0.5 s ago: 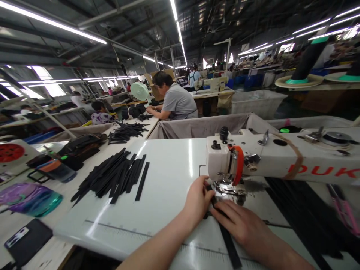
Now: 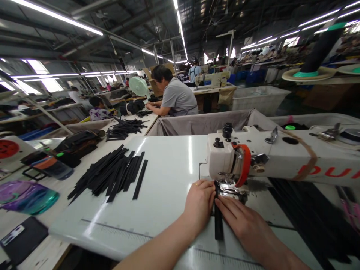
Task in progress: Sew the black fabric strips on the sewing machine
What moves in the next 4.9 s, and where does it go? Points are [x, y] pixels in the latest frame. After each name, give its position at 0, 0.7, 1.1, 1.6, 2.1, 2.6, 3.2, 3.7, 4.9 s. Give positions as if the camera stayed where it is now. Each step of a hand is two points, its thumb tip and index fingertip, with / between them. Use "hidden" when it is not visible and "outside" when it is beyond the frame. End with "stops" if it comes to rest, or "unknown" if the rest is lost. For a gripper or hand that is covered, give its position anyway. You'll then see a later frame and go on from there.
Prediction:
black fabric strip: [218, 211] [221, 215] [220, 201] [219, 188] [219, 188] [218, 188] [217, 184] [218, 226] [224, 219]
left hand: [215, 190]/[221, 193] [217, 193]/[221, 197] [216, 193]/[221, 195] [217, 194]/[221, 195] [218, 193]/[220, 193] [217, 193]/[219, 192] [212, 181]/[214, 182] [216, 201]/[221, 198] [218, 194]/[223, 195]
right hand: [234, 214]/[215, 202] [229, 208]/[215, 201] [229, 213]/[221, 216] [228, 202]/[219, 197] [229, 202]/[219, 194] [228, 203]/[219, 194] [230, 203]/[220, 195] [225, 213]/[217, 199] [229, 208]/[219, 200]

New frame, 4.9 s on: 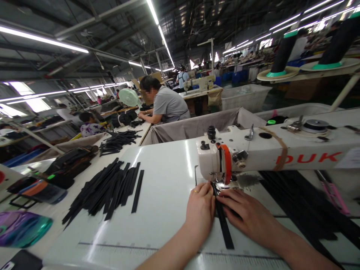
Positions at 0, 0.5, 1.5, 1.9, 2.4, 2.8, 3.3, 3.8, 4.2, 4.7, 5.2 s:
black fabric strip: [222, 218] [217, 201] [214, 188] [214, 187] [183, 177] [159, 185] stops
black fabric strip: hidden hidden hidden hidden [271, 210] [234, 234] [219, 213] [220, 214] [221, 212] [216, 200] [215, 188]
left hand: [214, 194]/[219, 194] [214, 197]/[219, 194] [214, 195]/[216, 199] [215, 196]/[216, 200] [188, 190]/[189, 181] [230, 210]/[225, 201] [208, 190]/[209, 183] [212, 192]/[218, 197] [212, 192]/[218, 194] [212, 192]/[218, 195] [214, 192]/[219, 198]
right hand: [226, 207]/[216, 200] [227, 211]/[219, 214] [224, 200]/[216, 194] [229, 204]/[220, 197] [282, 223]/[282, 218] unknown

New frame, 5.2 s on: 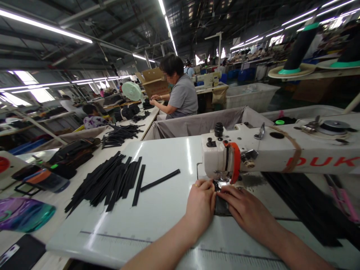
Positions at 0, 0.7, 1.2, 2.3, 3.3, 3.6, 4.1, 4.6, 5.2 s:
black fabric strip: [217, 187] [216, 185] [217, 188] [215, 184] [215, 183] [206, 189] [210, 225] [220, 228] [224, 226]
pile of black fabric strips: [105, 181] [105, 181] [105, 181] [106, 181] [83, 183] stops
left hand: [216, 191]/[221, 197] [216, 192]/[219, 190] [216, 193]/[220, 193] [150, 186]/[156, 176] [209, 178]/[213, 176] [204, 187]/[205, 189] [215, 202]/[218, 195] [214, 207]/[219, 192] [216, 202]/[220, 191]
right hand: [231, 201]/[217, 194] [230, 201]/[216, 192] [230, 201]/[216, 192] [230, 202]/[217, 194] [232, 202]/[219, 197] [226, 212]/[214, 202] [221, 214]/[215, 204] [224, 209]/[216, 199] [226, 206]/[217, 197]

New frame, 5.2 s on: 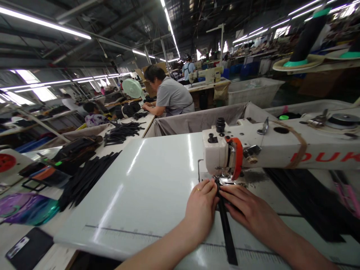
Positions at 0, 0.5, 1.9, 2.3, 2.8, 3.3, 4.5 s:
black fabric strip: [225, 221] [226, 222] [226, 221] [225, 212] [220, 195] [217, 185] [217, 183]
left hand: [218, 198]/[221, 187] [215, 196]/[220, 184] [217, 196]/[223, 186] [217, 191]/[223, 186] [217, 194]/[223, 191] [218, 197]/[221, 199] [214, 193]/[219, 194]
right hand: [227, 202]/[219, 193] [228, 201]/[219, 195] [228, 200]/[220, 196] [230, 202]/[219, 197] [230, 206]/[223, 208] [229, 200]/[219, 194] [231, 200]/[219, 193]

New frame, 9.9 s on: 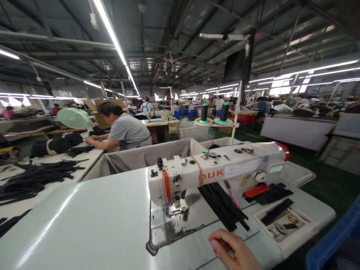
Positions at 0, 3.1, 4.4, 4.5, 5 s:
black fabric strip: hidden [170, 256] [170, 239] [170, 240] [169, 237]

